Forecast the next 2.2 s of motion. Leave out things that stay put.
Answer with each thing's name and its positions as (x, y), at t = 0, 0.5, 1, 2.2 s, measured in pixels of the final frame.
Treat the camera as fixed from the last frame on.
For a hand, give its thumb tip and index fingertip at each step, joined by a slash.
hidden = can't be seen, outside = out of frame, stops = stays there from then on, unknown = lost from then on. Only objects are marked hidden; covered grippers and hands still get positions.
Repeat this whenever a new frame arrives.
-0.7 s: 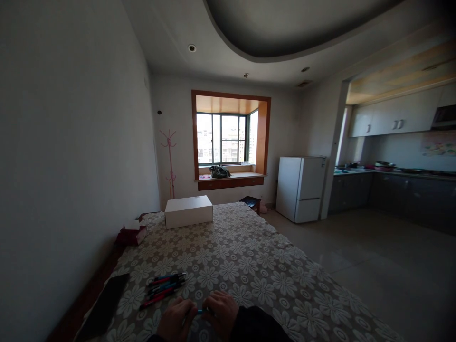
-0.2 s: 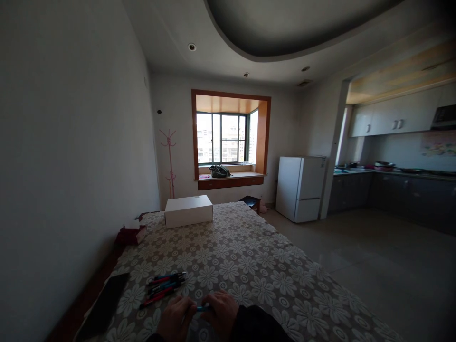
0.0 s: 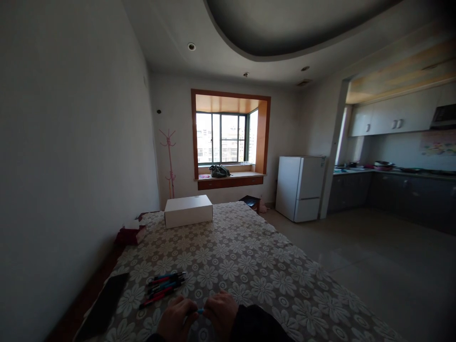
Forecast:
blue pen: (201, 312) (200, 308) (199, 306) (199, 302)
right hand: (204, 316)/(206, 316) (204, 311)/(206, 314) (206, 308)/(207, 311) (208, 305)/(206, 300)

